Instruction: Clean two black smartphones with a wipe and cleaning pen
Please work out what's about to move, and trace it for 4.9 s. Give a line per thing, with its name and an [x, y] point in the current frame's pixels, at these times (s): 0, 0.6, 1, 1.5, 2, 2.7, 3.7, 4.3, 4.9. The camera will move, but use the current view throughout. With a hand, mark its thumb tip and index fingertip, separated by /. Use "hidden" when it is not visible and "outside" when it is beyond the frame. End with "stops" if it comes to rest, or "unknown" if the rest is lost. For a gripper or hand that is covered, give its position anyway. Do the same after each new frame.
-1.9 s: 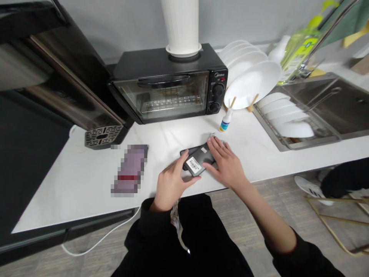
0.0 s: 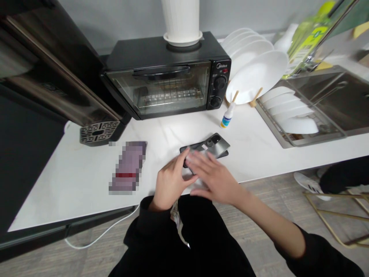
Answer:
dark gray smartphone with barcode sticker: [207, 152] [206, 154] [206, 152] [205, 153] [206, 157] [209, 161] [210, 162] [210, 165] [214, 165]
white wipe: [208, 140] [201, 148] [198, 160] [205, 151] [198, 155] hidden [223, 157] [220, 162] [209, 178]
left hand: [196, 172]/[189, 149] [196, 172]/[189, 148] [197, 172]/[192, 148] [195, 169]/[189, 150] [194, 172]/[190, 156] [194, 175]/[194, 169] [196, 175]/[198, 168] [196, 176]/[199, 167] [196, 178]/[200, 170]
right hand: [194, 183]/[193, 152] [197, 180]/[199, 146] [199, 182]/[195, 152] [201, 168]/[202, 143] [195, 175]/[196, 146] [204, 167]/[218, 143] [207, 168]/[215, 149] [204, 174]/[213, 147] [202, 187]/[207, 157]

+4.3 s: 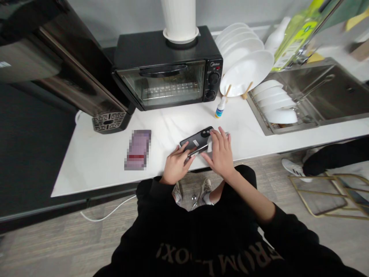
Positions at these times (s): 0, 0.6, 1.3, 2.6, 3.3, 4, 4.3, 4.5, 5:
white wipe: [210, 145] [202, 157] [190, 161] [221, 137] [197, 151] [188, 156] [211, 138] [187, 158] [190, 156]
right hand: [198, 154]/[206, 133] [196, 164]/[201, 141] [188, 169]/[187, 151] [216, 138]/[217, 134] [200, 148]/[196, 144] [191, 153]/[187, 145] [212, 139]/[206, 135] [191, 154]/[186, 146] [196, 151]/[190, 144]

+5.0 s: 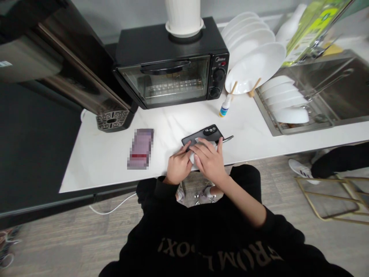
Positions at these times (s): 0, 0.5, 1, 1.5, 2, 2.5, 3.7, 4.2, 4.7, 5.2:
dark gray smartphone with barcode sticker: [212, 147] [211, 146] [211, 145] [210, 144] [209, 145] [210, 144] [210, 144] [209, 145] [210, 144] [208, 154]
white wipe: [193, 158] [189, 160] [197, 150] [193, 151] [205, 138] [214, 134] [206, 138] [205, 153] [215, 139] [210, 143]
left hand: [194, 155]/[196, 149] [192, 156]/[196, 150] [193, 155]/[196, 149] [193, 155]/[196, 147] [195, 154]/[195, 151] [195, 154]/[197, 148] [192, 155]/[194, 148] [194, 154]/[196, 147] [195, 154]/[198, 148] [203, 157]/[205, 153]
right hand: [199, 152]/[193, 145] [193, 155]/[188, 147] [202, 148]/[201, 147] [200, 148]/[197, 144] [209, 144]/[204, 139] [217, 141]/[212, 134] [191, 162]/[194, 142] [197, 159]/[205, 137] [205, 154]/[214, 135] [218, 155]/[211, 144]

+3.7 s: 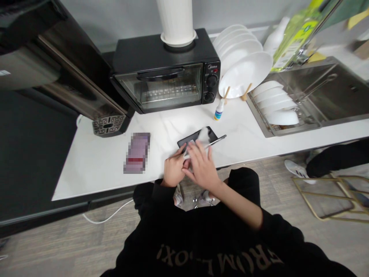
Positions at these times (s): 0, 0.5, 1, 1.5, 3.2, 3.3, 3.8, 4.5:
dark gray smartphone with barcode sticker: [206, 147] [205, 148] [206, 147] [203, 156] hidden [200, 148] [201, 141] [204, 143]
white wipe: [202, 141] [201, 156] [211, 142] [205, 146] [195, 146] [196, 147] [194, 139] [195, 143]
left hand: [189, 158]/[191, 151] [191, 157]/[193, 150] [192, 157]/[194, 151] [199, 160]/[201, 156] unknown
right hand: [187, 165]/[190, 145] [194, 162]/[201, 140] [201, 157]/[209, 138] [213, 157]/[206, 147] [195, 143]/[189, 137] [196, 139]/[195, 139] [200, 129]/[198, 127] [195, 131]/[196, 130]

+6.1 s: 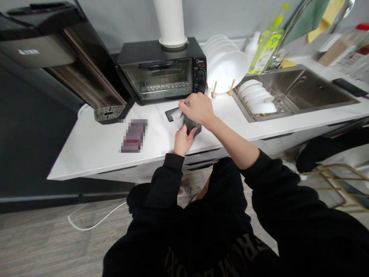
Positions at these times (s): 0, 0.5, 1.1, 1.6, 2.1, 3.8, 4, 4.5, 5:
white wipe: [179, 118] [181, 118] [183, 110] [180, 115] [182, 121] [183, 121] [184, 126] [182, 110] [182, 115]
right hand: [180, 99]/[187, 109] [181, 98]/[186, 109] [182, 107]/[184, 114] [180, 106]/[181, 110] [182, 106]/[183, 111] [183, 99]/[192, 110] [177, 114]/[182, 115] [189, 97]/[189, 105] [184, 105]/[188, 107]

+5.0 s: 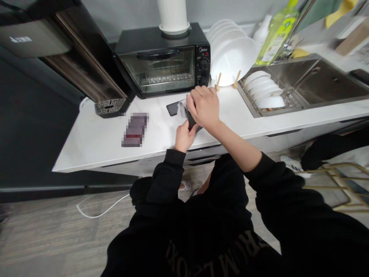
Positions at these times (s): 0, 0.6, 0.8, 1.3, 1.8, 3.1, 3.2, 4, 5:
white wipe: [182, 109] [185, 103] [179, 108] [179, 108] [179, 107] [181, 113] [187, 118] [182, 115] [195, 123]
left hand: [197, 124]/[196, 122] [198, 124]/[196, 125] [197, 124]/[195, 123] [197, 125]/[195, 126] [198, 124]/[195, 125] [197, 124]/[194, 126] [197, 125]/[194, 126] [197, 125]/[194, 129] [197, 126]/[197, 127]
right hand: [184, 98]/[189, 101] [182, 97]/[187, 102] [178, 103]/[181, 106] [181, 94]/[187, 103] [181, 94]/[188, 102] [179, 102]/[184, 105] [182, 112]/[182, 108] [184, 101]/[186, 105] [201, 110]/[202, 118]

